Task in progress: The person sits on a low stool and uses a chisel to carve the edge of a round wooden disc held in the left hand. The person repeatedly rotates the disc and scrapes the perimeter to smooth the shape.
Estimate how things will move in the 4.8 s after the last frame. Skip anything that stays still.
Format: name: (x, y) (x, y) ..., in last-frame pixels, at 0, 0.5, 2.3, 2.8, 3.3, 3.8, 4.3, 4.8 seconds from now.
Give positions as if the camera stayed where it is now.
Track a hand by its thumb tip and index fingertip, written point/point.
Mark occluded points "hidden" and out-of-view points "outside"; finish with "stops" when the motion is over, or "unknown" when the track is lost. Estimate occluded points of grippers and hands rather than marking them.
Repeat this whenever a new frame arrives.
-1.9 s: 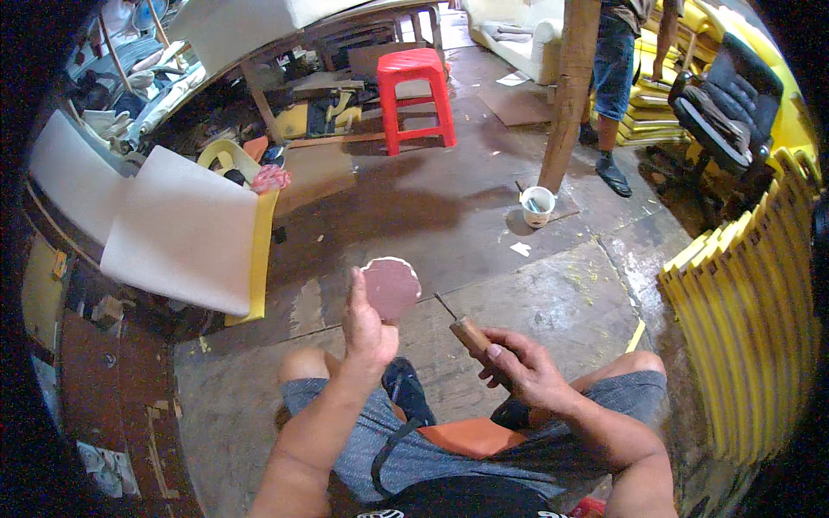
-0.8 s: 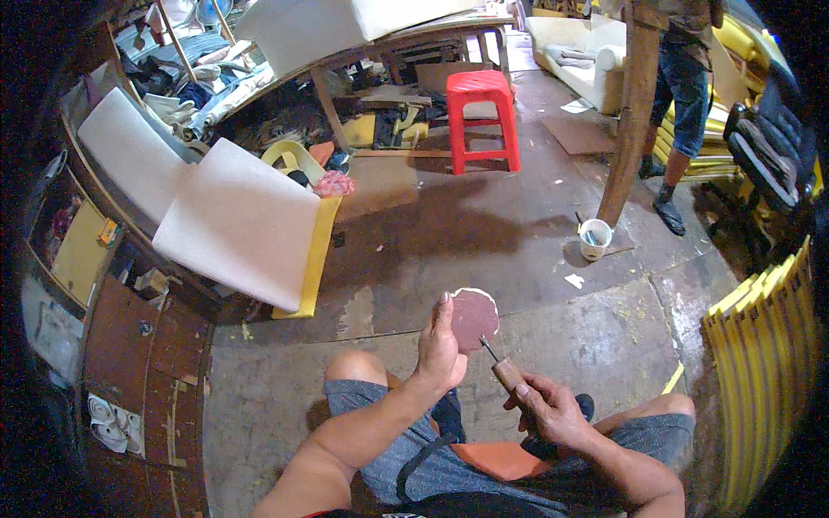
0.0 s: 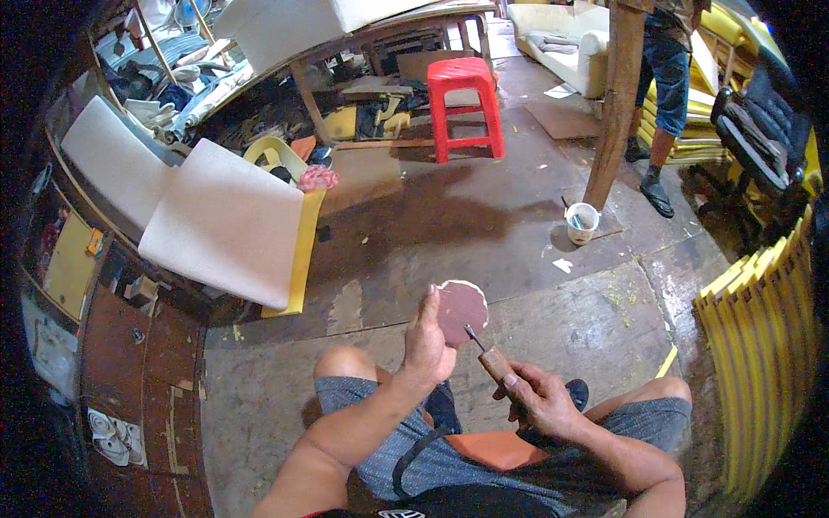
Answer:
round reddish-brown sanding disc: (460, 312) (462, 313) (422, 285) (460, 310) (455, 306) (452, 307) (454, 311) (461, 310)
wooden-handled chisel: (496, 364) (494, 360) (504, 359) (497, 343) (494, 349) (492, 357) (487, 356) (490, 345)
left hand: (431, 290)/(456, 289) (430, 289)/(455, 288) (388, 269)/(415, 264) (424, 286)/(447, 284) (423, 283)/(445, 281) (421, 283)/(445, 282) stops
right hand: (508, 376)/(499, 365) (506, 373)/(497, 363) (517, 372)/(508, 362) (515, 381)/(504, 343) (512, 386)/(499, 351) (510, 392)/(496, 360) (506, 392)/(492, 358) (508, 383)/(496, 348)

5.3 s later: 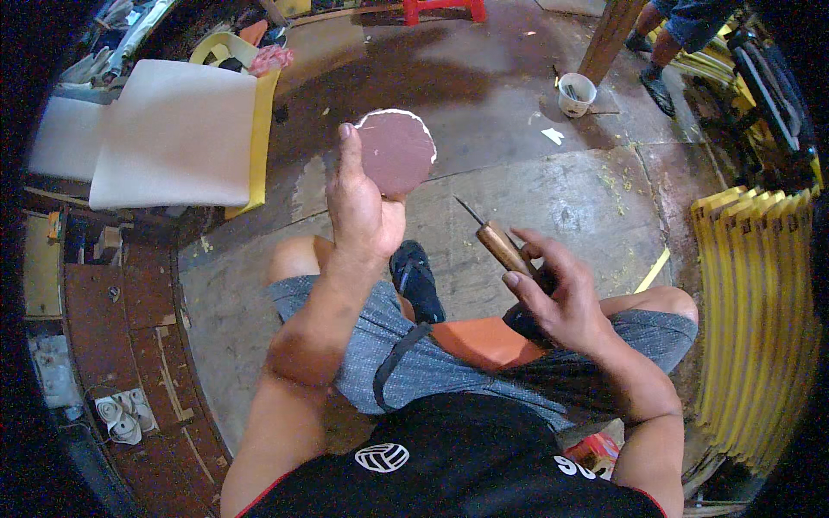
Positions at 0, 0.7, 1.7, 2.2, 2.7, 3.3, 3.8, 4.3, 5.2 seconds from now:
round reddish-brown sanding disc: (395, 152) (422, 170) (441, 180) (473, 218) (474, 215) (478, 220) (480, 222) (465, 207) (339, 152)
wooden-handled chisel: (499, 245) (483, 245) (502, 240) (516, 225) (514, 224) (516, 222) (516, 220) (531, 211) (630, 89)
left hand: (341, 127)/(376, 120) (375, 139)/(412, 137) (403, 142)/(434, 132) (476, 195)/(493, 174) (469, 192)/(481, 159) (468, 194)/(480, 158) (471, 197)/(481, 160) (432, 167)/(466, 168) (290, 128)/(324, 115)
right hand: (515, 279)/(520, 228) (514, 260)/(493, 252) (517, 264)/(503, 251) (530, 250)/(513, 238) (524, 251)/(512, 236) (528, 247)/(514, 235) (529, 246)/(515, 232) (530, 243)/(530, 220) (645, 87)/(650, 86)

